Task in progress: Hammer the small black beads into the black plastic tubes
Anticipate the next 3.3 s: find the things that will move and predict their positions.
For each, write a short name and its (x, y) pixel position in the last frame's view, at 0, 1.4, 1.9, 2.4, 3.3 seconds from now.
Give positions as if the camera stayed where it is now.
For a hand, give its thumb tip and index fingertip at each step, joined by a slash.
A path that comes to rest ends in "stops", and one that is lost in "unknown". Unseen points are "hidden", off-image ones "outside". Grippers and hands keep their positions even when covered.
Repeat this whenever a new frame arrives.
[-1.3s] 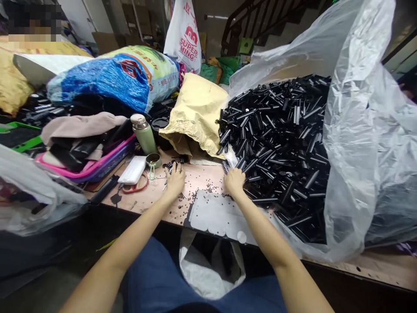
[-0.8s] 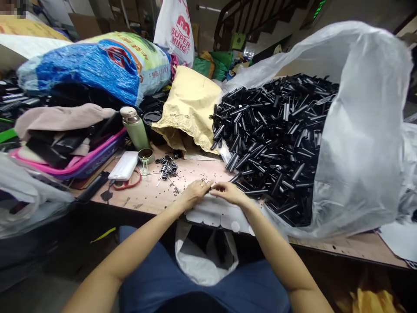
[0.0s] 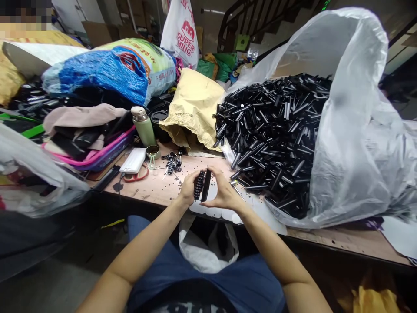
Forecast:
small hammer with black grip: hidden (243, 200) (245, 200) (233, 206) (217, 212)
black bead strip: (199, 184) (219, 200) (216, 196) (216, 199) (213, 201)
black plastic tube: (206, 185) (223, 199) (220, 196) (219, 199) (215, 201)
left hand: (200, 170)/(205, 170) (215, 202)/(223, 197) (212, 200)/(220, 196) (225, 214)/(224, 197) (224, 215)/(222, 196)
right hand: (202, 202)/(207, 165) (245, 207)/(253, 205) (249, 214)/(250, 217) (241, 224)/(239, 230) (222, 226)/(224, 230)

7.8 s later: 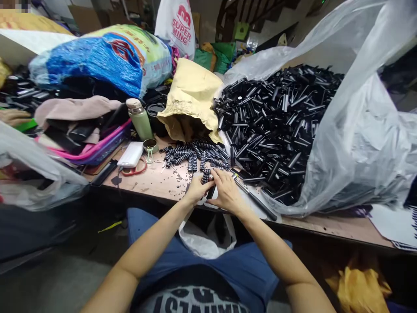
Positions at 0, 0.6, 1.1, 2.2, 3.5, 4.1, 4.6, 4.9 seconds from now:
small hammer with black grip: (253, 197) (253, 197) (253, 197) (253, 197) (214, 206) (256, 206) stops
black bead strip: (206, 177) (206, 189) (203, 186) (217, 188) hidden hidden hidden hidden
black plastic tube: (211, 191) (231, 198) (225, 199) (220, 189) hidden hidden hidden hidden
black plastic tube: hidden hidden hidden hidden hidden (235, 183) (219, 173) (215, 177)
left hand: (217, 181)/(211, 183) (203, 194)/(205, 189) (206, 171)/(209, 171) (217, 193)/(221, 182) (220, 201)/(223, 189) (220, 171)/(219, 171) (218, 174)/(215, 176) (214, 179)/(214, 178)
right hand: (207, 201)/(210, 169) (223, 208)/(235, 185) (217, 216)/(229, 182) (216, 193)/(218, 177) (219, 212)/(220, 217) (240, 180)/(239, 181) (221, 166)/(220, 164) (219, 166)/(210, 174)

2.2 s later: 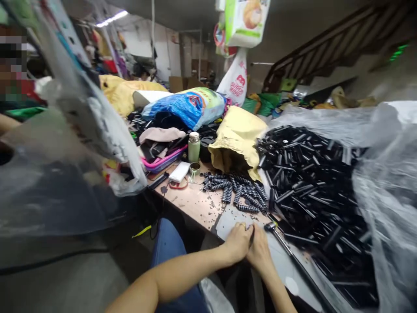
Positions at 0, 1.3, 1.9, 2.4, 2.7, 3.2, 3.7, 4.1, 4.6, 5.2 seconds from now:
small hammer with black grip: (293, 259) (246, 251) (304, 275) (304, 275) (304, 275) (304, 275) (304, 275) (304, 275) (304, 275) (289, 255)
black bead strip: hidden (244, 211) (248, 205) (245, 208) (243, 218) (239, 218) (235, 229) (239, 234) (246, 224) (247, 234)
black plastic tube: hidden hidden (271, 235) (255, 215) (250, 217) (266, 232) (251, 237) (246, 236) (250, 225) (252, 237)
left hand: (248, 239)/(254, 226) (250, 250)/(255, 236) (254, 213)/(252, 212) (254, 216)/(249, 217) (249, 220)/(248, 219) (247, 222)/(244, 214) (246, 215)/(248, 213) (249, 217)/(250, 221) (252, 230)/(254, 224) (241, 235)/(251, 235)
right hand: (246, 238)/(251, 219) (249, 264)/(249, 271) (278, 233)/(276, 234) (258, 208)/(256, 205) (256, 207)/(244, 213) (251, 234)/(262, 221) (240, 255)/(259, 216) (236, 256)/(251, 216) (236, 248)/(251, 218) (281, 269)/(278, 275)

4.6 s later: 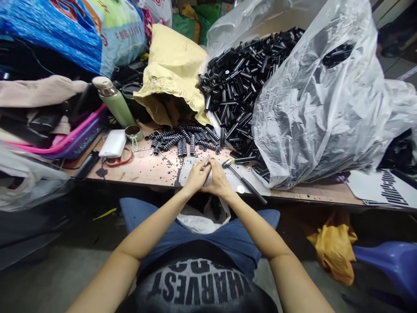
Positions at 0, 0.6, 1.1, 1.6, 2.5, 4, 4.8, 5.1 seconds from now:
small hammer with black grip: (244, 180) (234, 173) (203, 177) (229, 171) hidden (227, 174) (227, 168) (240, 178)
black plastic tube: (208, 164) (212, 172) hidden hidden hidden hidden hidden hidden
black bead strip: hidden hidden hidden (190, 143) (198, 163) (210, 173) hidden hidden
black plastic tube: hidden hidden hidden hidden (204, 162) (214, 172) hidden hidden
left hand: (210, 167)/(211, 162) (203, 175)/(212, 171) (216, 184)/(217, 170) (200, 145)/(194, 136) (200, 147)/(204, 148) (212, 182)/(213, 171) (188, 141)/(187, 136) (191, 143)/(191, 137)
right hand: (201, 186)/(207, 159) (235, 183)/(234, 188) (208, 183)/(208, 185) (233, 169)/(235, 171) (201, 179)/(204, 145) (229, 183)/(226, 190) (235, 172)/(237, 175) (230, 136)/(233, 134)

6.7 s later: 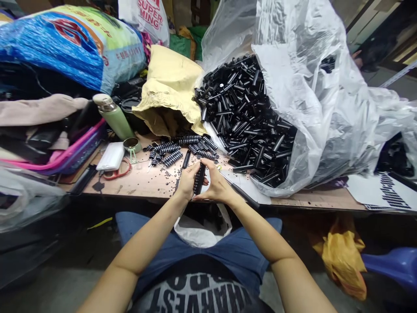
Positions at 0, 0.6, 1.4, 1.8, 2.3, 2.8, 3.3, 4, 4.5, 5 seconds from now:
small hammer with black grip: (240, 191) (240, 191) (240, 191) (240, 191) (240, 191) (230, 181) (218, 187) (221, 181) (219, 187) (219, 187)
black bead strip: (197, 179) (200, 182) (209, 184) (208, 186) (209, 182) (208, 186) (197, 189) hidden hidden hidden
black plastic tube: (202, 177) (204, 180) (211, 186) (211, 185) (210, 184) (211, 186) (196, 188) hidden hidden hidden
left hand: (202, 163)/(205, 163) (205, 174)/(206, 170) (206, 186)/(208, 176) (207, 190)/(210, 183) (206, 185)/(206, 175) (204, 189)/(211, 184) (218, 200)/(214, 184) (186, 161)/(187, 164) (189, 171)/(189, 163) (173, 161)/(174, 159)
right hand: (194, 199)/(202, 159) (196, 195)/(202, 167) (215, 189)/(215, 182) (222, 189)/(222, 180) (216, 186)/(215, 181) (235, 185)/(236, 186) (222, 195)/(220, 200) (225, 177)/(226, 180) (207, 178)/(204, 176) (196, 191)/(205, 172)

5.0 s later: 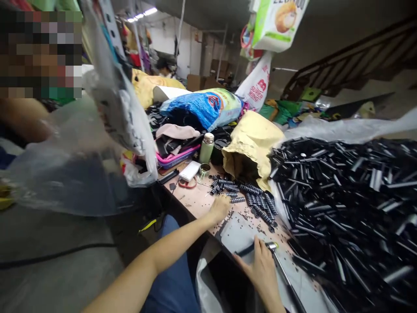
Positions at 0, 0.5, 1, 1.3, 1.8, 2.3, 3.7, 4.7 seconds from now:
small hammer with black grip: (285, 276) (285, 276) (285, 276) (285, 276) (285, 276) (305, 293) (292, 280) (314, 308)
black bead strip: hidden (252, 238) (255, 244) (254, 252) (251, 255) (258, 259) hidden hidden
black plastic tube: (246, 250) (275, 283) (267, 258) (261, 255) (258, 257) (262, 262) hidden hidden
black bead strip: hidden hidden hidden hidden hidden hidden (265, 211) (253, 240)
left hand: (230, 204)/(231, 203) (263, 243)/(262, 239) (265, 231)/(266, 232) (267, 234)/(264, 241) (265, 237)/(263, 247) (250, 260)/(261, 259) (267, 220)/(267, 222) (267, 231)/(264, 232)
right hand: (238, 253)/(256, 237) (262, 284)/(281, 258) (254, 278)/(276, 238) (247, 272)/(268, 234) (245, 272)/(262, 236) (280, 276)/(289, 271) (297, 269)/(299, 271) (252, 282)/(270, 243)

